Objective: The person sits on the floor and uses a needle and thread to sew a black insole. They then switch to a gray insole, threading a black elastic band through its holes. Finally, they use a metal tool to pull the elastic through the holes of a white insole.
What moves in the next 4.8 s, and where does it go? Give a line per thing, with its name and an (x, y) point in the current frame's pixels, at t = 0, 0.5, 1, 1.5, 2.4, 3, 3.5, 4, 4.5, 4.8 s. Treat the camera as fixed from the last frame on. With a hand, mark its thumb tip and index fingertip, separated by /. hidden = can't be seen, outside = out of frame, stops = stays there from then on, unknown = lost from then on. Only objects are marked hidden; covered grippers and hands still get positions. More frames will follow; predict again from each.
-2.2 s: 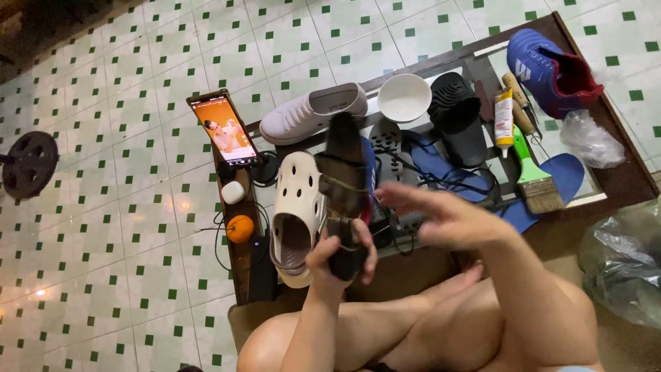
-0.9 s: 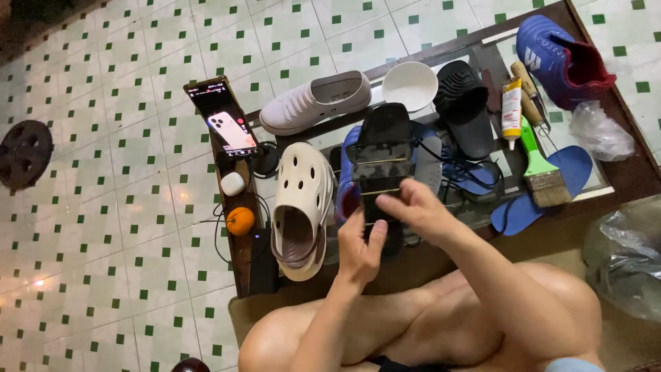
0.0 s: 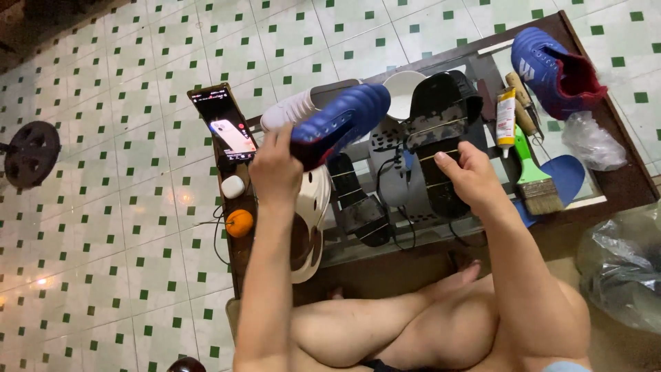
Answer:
black sandal with rubber bands: (440, 143) (448, 139) (412, 165) (362, 193) (353, 200) (340, 191) stops
blue soccer shoe with red lining: (339, 124) (331, 126) (325, 133) stops
gray insole with large holes: (388, 165) (388, 165) (388, 165) (388, 165) (388, 165) (407, 193) (374, 194) (368, 200) (355, 207) (345, 224)
black elastic lace: (403, 227) (403, 227) (403, 227) (403, 227) (403, 227) (394, 216) (391, 223) (382, 222) (383, 189) (386, 185)
left hand: (284, 150)/(291, 126) (298, 143)/(303, 114) (386, 209)/(352, 188) (349, 220)/(342, 207) (368, 219)/(339, 196) (370, 190)/(361, 178) (373, 211)/(374, 203) (369, 215)/(369, 201) (340, 212)/(335, 192) (342, 207)/(353, 201)
right hand: (438, 153)/(455, 171) (440, 150)/(455, 169) (414, 187)/(420, 184) (367, 205)/(374, 187) (409, 187)/(421, 173) (416, 195)/(428, 197) (409, 205)/(395, 191) (404, 208)/(396, 180) (429, 209)/(419, 195) (397, 221)/(385, 214)

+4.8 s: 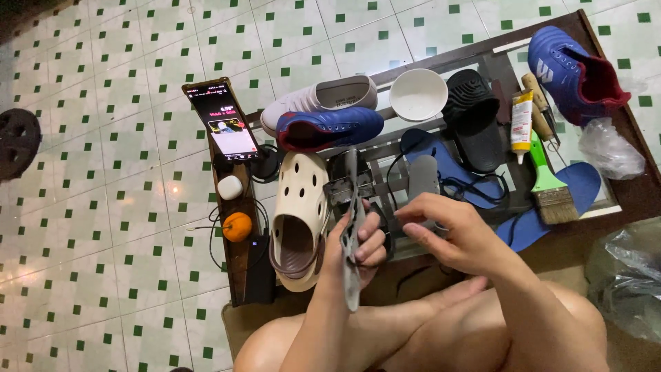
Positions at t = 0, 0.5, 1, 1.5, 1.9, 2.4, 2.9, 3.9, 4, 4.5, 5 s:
gray insole with large holes: (352, 227) (377, 254) (379, 231) (376, 228) (378, 229) (374, 227) (375, 234) (375, 226) (373, 226) (376, 221) (368, 224)
black elastic lace: (395, 186) (399, 204) (404, 224) (399, 227) (402, 232) (397, 231) (395, 236) (425, 214) (411, 232) (410, 243) (398, 241)
left hand: (348, 209)/(361, 203) (394, 221)/(404, 226) (384, 236)/(380, 230) (389, 250)/(381, 218) (385, 252)/(383, 221) (382, 247)/(380, 219) (385, 250)/(383, 222) (383, 248)/(380, 221) (380, 247)/(378, 220) (381, 250)/(381, 223) (376, 247)/(371, 220)
right hand: (408, 226)/(396, 218) (379, 255)/(371, 227) (412, 239)/(395, 242) (404, 254)/(397, 242) (407, 244)/(405, 242) (404, 245)/(400, 240) (403, 257)/(393, 247) (451, 209)/(450, 190) (431, 228)/(423, 202) (431, 224)/(424, 228) (407, 245)/(398, 226)

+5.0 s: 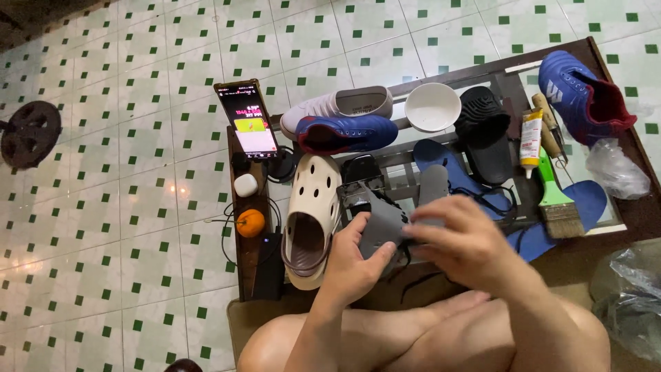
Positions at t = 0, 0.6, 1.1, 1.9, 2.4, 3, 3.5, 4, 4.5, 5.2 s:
gray insole with large holes: (382, 224) (381, 225) (388, 224) (406, 249) (404, 253) (394, 244) (389, 240) (407, 271) (413, 264) (403, 257)
black elastic lace: (410, 243) (460, 220) (427, 238) (431, 244) (455, 245) (411, 238) (405, 232) (415, 244) (418, 246) (414, 228)
left hand: (389, 247)/(385, 222) (389, 247)/(388, 224) (390, 251)/(391, 224) (400, 258)/(396, 209) (393, 226)/(387, 241) (405, 234)/(404, 235) (398, 227)/(391, 227) (401, 229)/(398, 231) (404, 229)/(400, 238) (404, 225)/(404, 220)
right hand: (419, 247)/(412, 227) (508, 191)/(505, 178) (449, 216)/(446, 222) (432, 226)/(411, 226) (450, 206)/(432, 204) (411, 236)/(410, 233) (409, 235)/(410, 235) (409, 251)/(415, 253) (423, 245)/(428, 260) (431, 235)/(423, 217)

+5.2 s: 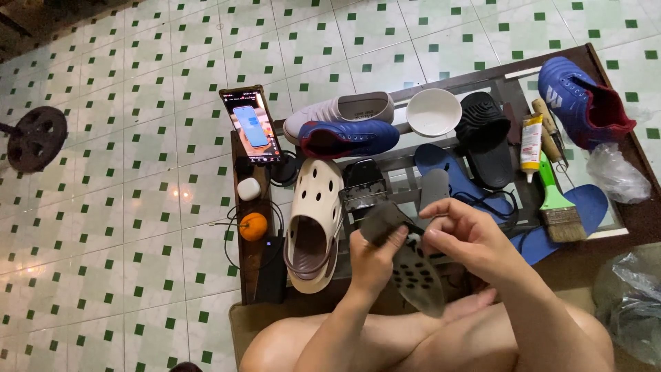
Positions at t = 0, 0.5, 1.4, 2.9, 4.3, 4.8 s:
gray insole with large holes: (405, 258) (401, 251) (375, 232) (392, 248) (411, 238) (409, 233)
black elastic lace: (415, 229) (417, 240) (437, 265) (407, 238) (409, 244) (409, 237)
left hand: (405, 226)/(405, 222) (396, 220)/(401, 230) (368, 208)/(370, 205) (403, 234)/(401, 225) (404, 227)/(409, 235) (403, 225)/(409, 233)
right hand: (432, 236)/(425, 218) (435, 268)/(425, 274) (513, 349)/(529, 346) (414, 237)/(406, 231) (414, 234)/(414, 236) (417, 230)/(414, 228)

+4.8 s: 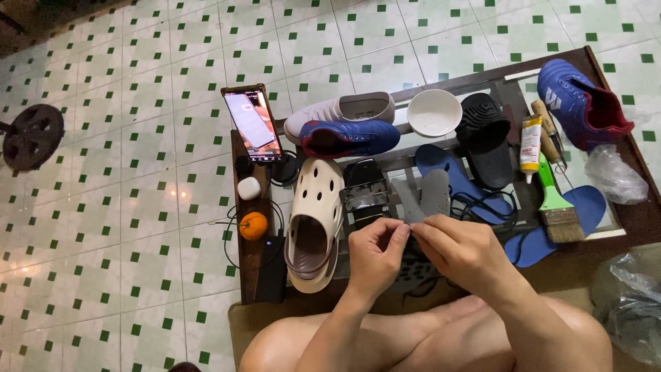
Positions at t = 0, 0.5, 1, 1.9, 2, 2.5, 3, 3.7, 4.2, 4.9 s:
gray insole with large holes: (410, 232) (404, 233) (404, 229) (442, 193) (447, 193) (480, 187) (436, 224) (413, 223) (407, 220) (418, 215)
black elastic lace: (410, 236) (402, 229) (406, 229) (440, 219) (445, 217) (466, 223) (452, 242) (414, 250) stops
left hand: (404, 225)/(410, 232) (393, 222)/(403, 231) (396, 220)/(402, 228) (297, 158)/(268, 138) (302, 167)/(279, 150) (495, 326)/(503, 310) (467, 264)/(446, 229) (417, 256)/(416, 239) (405, 248)/(410, 235) (406, 247)/(411, 230)
right hand: (419, 229)/(416, 226) (414, 228)/(406, 223) (417, 222)/(412, 217) (460, 199)/(455, 196) (469, 203)/(465, 193) (500, 198)/(501, 189) (464, 242)/(462, 236) (422, 258)/(424, 254) (420, 258)/(417, 242) (429, 257)/(432, 259)

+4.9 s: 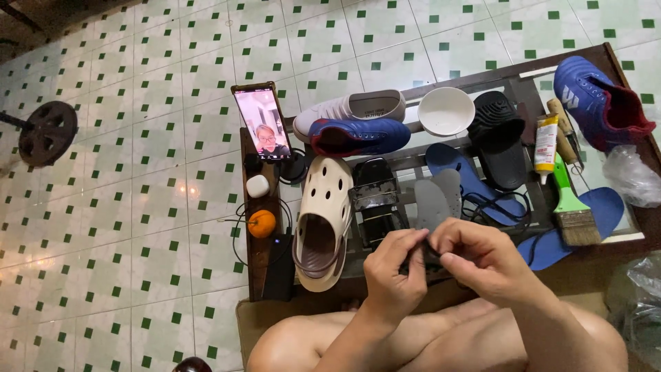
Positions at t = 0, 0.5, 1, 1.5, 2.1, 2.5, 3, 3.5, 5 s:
gray insole with large holes: (432, 217) (436, 217) (437, 217) (438, 215) (420, 213) (423, 208) (417, 208) (409, 206) (406, 235)
black elastic lace: (430, 252) (428, 253) (430, 253) (430, 249) (444, 279) (418, 243) (433, 260) (438, 298) hidden
left hand: (419, 249)/(425, 232) (416, 250)/(423, 234) (416, 250)/(424, 234) (421, 250)/(428, 236) (405, 235)/(408, 222) (412, 242)/(418, 227) (402, 232)/(407, 219) (397, 226)/(401, 215) (420, 256)/(426, 261)
right hand: (443, 260)/(446, 262) (439, 271)/(438, 273) (442, 283)/(444, 283) (432, 255)/(438, 258) (470, 312)/(501, 305) (426, 248)/(427, 236) (460, 304)/(472, 310) (458, 275)/(462, 270) (455, 226)/(423, 197)

